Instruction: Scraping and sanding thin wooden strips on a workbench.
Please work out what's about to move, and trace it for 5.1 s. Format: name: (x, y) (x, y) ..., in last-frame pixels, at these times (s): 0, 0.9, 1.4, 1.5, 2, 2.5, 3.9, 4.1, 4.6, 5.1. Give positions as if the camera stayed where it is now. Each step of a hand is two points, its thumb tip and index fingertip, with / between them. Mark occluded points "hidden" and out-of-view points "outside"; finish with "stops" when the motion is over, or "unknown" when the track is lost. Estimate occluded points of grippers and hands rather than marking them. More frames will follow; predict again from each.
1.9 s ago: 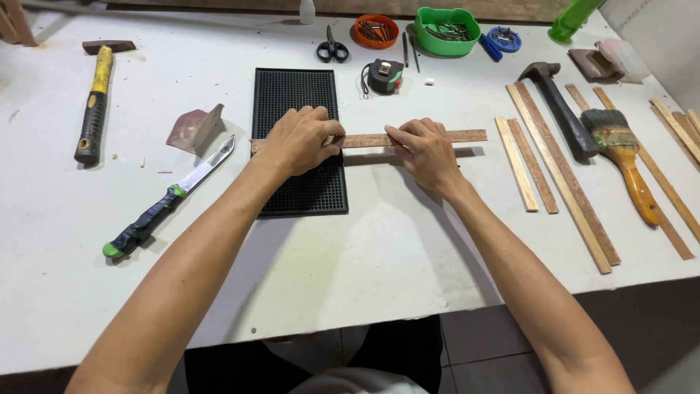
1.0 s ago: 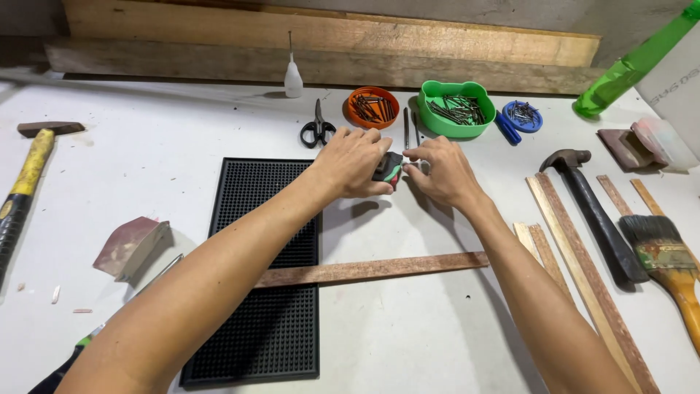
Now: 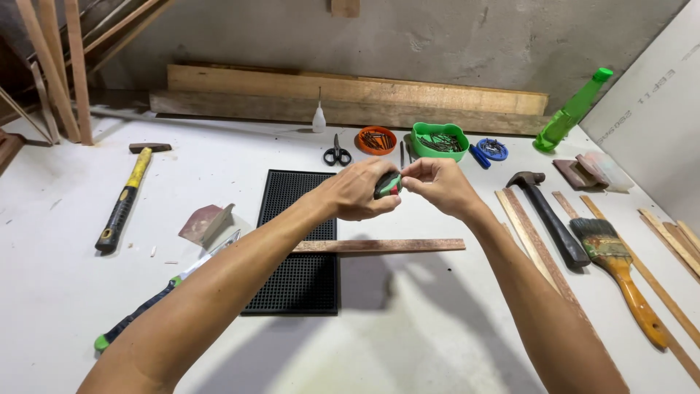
long reddish-brown wooden strip: (361, 246) (361, 246) (361, 246) (361, 246) (361, 246) (357, 252) (368, 261) (367, 262) (363, 263) (357, 265)
black and green tape measure: (387, 185) (348, 221) (338, 251) (351, 249) (381, 239) (384, 243) (308, 257) (308, 260) (251, 261) (222, 263)
left hand: (398, 203)/(392, 178) (367, 228)/(349, 208) (365, 243)/(359, 252) (378, 242)/(369, 248) (407, 233)/(395, 247) (409, 237)/(399, 251) (339, 247)/(322, 260) (340, 250)/(320, 262) (286, 250)/(267, 264) (253, 237)/(243, 257)
right hand: (404, 182)/(402, 178) (360, 221)/(355, 211) (445, 229)/(444, 231) (455, 235)/(455, 236) (467, 238)/(467, 239) (433, 249)/(441, 248) (347, 253)/(351, 251) (346, 256)/(352, 251) (343, 256)/(353, 256) (343, 258)/(354, 259)

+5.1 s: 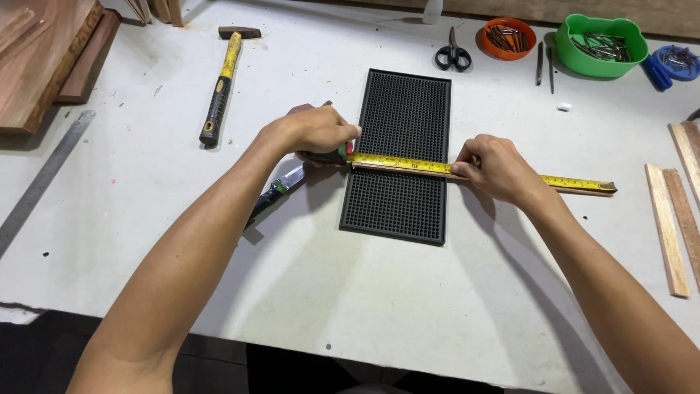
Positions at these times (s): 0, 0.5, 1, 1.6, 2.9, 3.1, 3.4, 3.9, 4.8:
black and green tape measure: (325, 154) (333, 156) (336, 156) (333, 152) (328, 139) (375, 142) (410, 150) (447, 154) (514, 77)
left hand: (356, 130)/(342, 152) (368, 145)/(356, 143) (361, 162)/(358, 157) (354, 164)/(353, 156) (342, 163)/(345, 152) (390, 168)/(396, 139) (426, 180)/(416, 152) (470, 179)/(453, 142) (529, 77)/(529, 48)
right hand: (450, 168)/(462, 171) (450, 166)/(462, 170) (457, 163)/(463, 167) (457, 166)/(465, 167) (480, 148)/(484, 153) (459, 153)/(465, 155) (434, 170)/(428, 140) (464, 155)/(459, 141) (528, 64)/(529, 60)

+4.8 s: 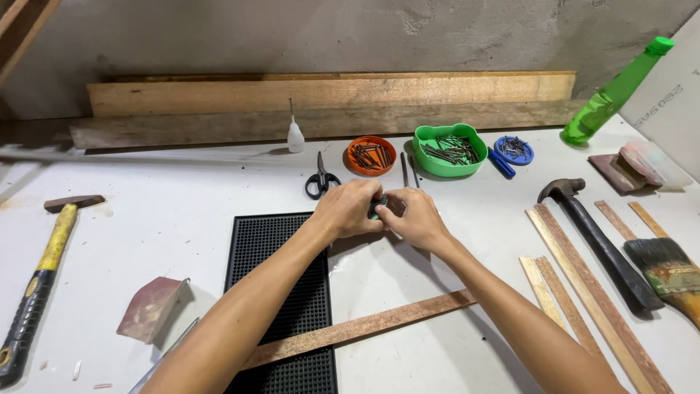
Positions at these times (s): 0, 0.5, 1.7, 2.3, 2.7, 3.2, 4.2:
long reddish-brown wooden strip: (366, 325) (366, 325) (350, 344) (339, 342) (343, 328) (338, 329) (342, 317)
black and green tape measure: (377, 206) (373, 212) (360, 208) stops
knife with black and green handle: (137, 387) hidden (152, 376) (159, 368) (204, 355) (224, 355) (225, 339)
left hand: (383, 222)/(375, 194) (372, 246)/(372, 205) outside outside outside outside/(142, 392) outside/(148, 368)
right hand: (379, 209)/(381, 200) (385, 226)/(397, 196) outside outside/(194, 375) (192, 370)/(204, 351) (175, 375)/(185, 354) (178, 354)/(190, 337)

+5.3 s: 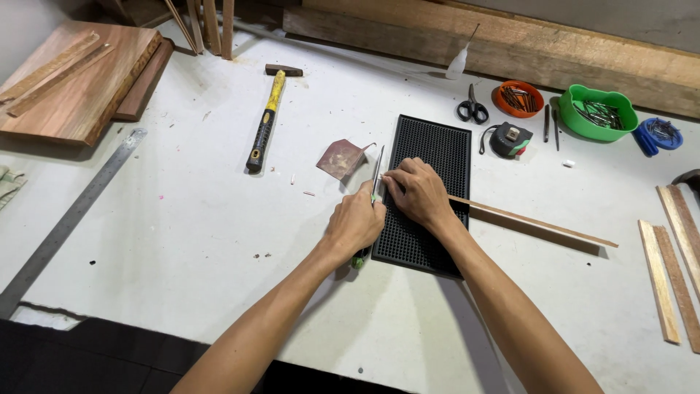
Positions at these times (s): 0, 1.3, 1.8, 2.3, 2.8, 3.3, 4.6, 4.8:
long reddish-brown wooden strip: (494, 212) (491, 204) (490, 195) (486, 196) (489, 199) (492, 216) (493, 199) (455, 192)
knife with black and green handle: (372, 204) (367, 201) (369, 194) (371, 193) (346, 194) (342, 202) (348, 201) (348, 201)
left hand: (373, 207)/(367, 185) (366, 212)/(364, 171) (370, 213)/(369, 176) (374, 211)/(372, 173) (352, 213)/(353, 177) (360, 217)/(352, 187) (371, 178)/(378, 171) (335, 178)/(341, 176)
right hand: (385, 180)/(389, 176) (387, 174)/(389, 171) (388, 166)/(394, 165) (388, 167)/(393, 165) (385, 170)/(391, 168) (390, 190)/(390, 183) (440, 200)/(444, 194) (405, 197)/(410, 190)

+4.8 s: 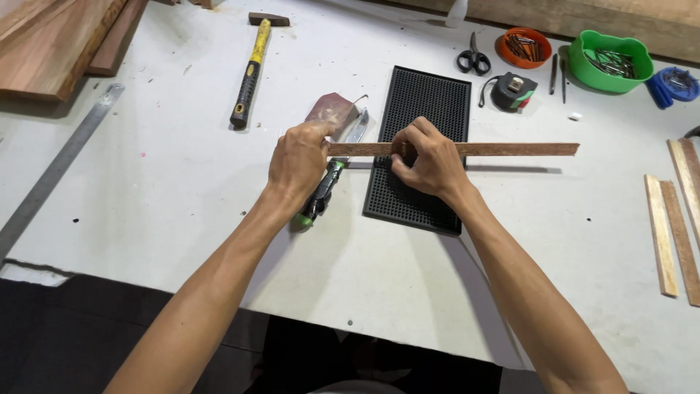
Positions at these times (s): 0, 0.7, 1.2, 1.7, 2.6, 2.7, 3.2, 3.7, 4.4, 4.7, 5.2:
long reddish-brown wooden strip: (446, 149) (398, 157) (479, 134) (430, 130) (408, 141) (408, 142) (412, 145) (418, 185) (494, 152) (494, 154) (474, 165)
left hand: (324, 138)/(330, 136) (305, 145)/(302, 131) (408, 163)/(401, 153) (419, 194)/(400, 182) (432, 82)/(412, 84) (430, 89)/(416, 86) (423, 90)/(410, 80) (399, 124)/(394, 115) (417, 130)/(411, 126) (434, 131)/(429, 136) (401, 145)/(398, 148)
right hand: (396, 157)/(400, 149) (343, 158)/(346, 145) (419, 163)/(421, 143) (422, 182)/(420, 146) (424, 108)/(436, 54) (423, 111)/(437, 56) (420, 115)/(433, 52) (407, 158)/(422, 121) (455, 142)/(457, 140) (470, 154)/(471, 143) (443, 162)/(443, 144)

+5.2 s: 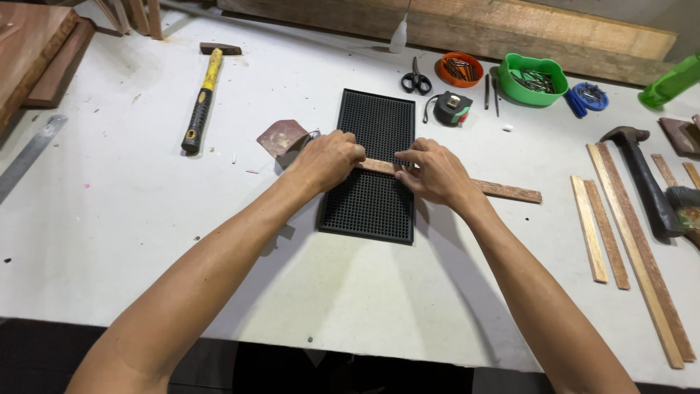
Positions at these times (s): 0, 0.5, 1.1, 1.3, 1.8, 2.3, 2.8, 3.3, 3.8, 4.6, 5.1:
long reddish-brown wooden strip: (429, 177) (443, 179) (437, 169) (438, 167) (437, 168) (434, 159) (430, 154) (432, 156) (433, 157) (437, 167) (437, 169)
knife with black and green handle: (304, 185) (306, 188) (323, 181) (323, 180) (324, 177) (319, 175) (320, 171) (321, 172) (322, 176) (306, 193) (308, 189)
left hand: (359, 161)/(357, 164) (314, 190)/(297, 184) (324, 189)/(320, 162) (324, 190)/(322, 162) (321, 182)/(317, 157) (317, 171)/(313, 144) (317, 171)/(308, 132) (318, 172)/(310, 133) (320, 175)/(313, 138) (307, 198)/(317, 160) (306, 195)/(322, 159)
right hand: (400, 176)/(400, 158) (348, 166)/(349, 150) (343, 157)/(347, 150) (343, 155)/(347, 150) (343, 154)/(345, 150) (337, 143)/(340, 136) (331, 140)/(338, 137) (333, 140)/(339, 138) (333, 142)/(341, 139) (337, 152)/(346, 148) (340, 155)/(346, 152)

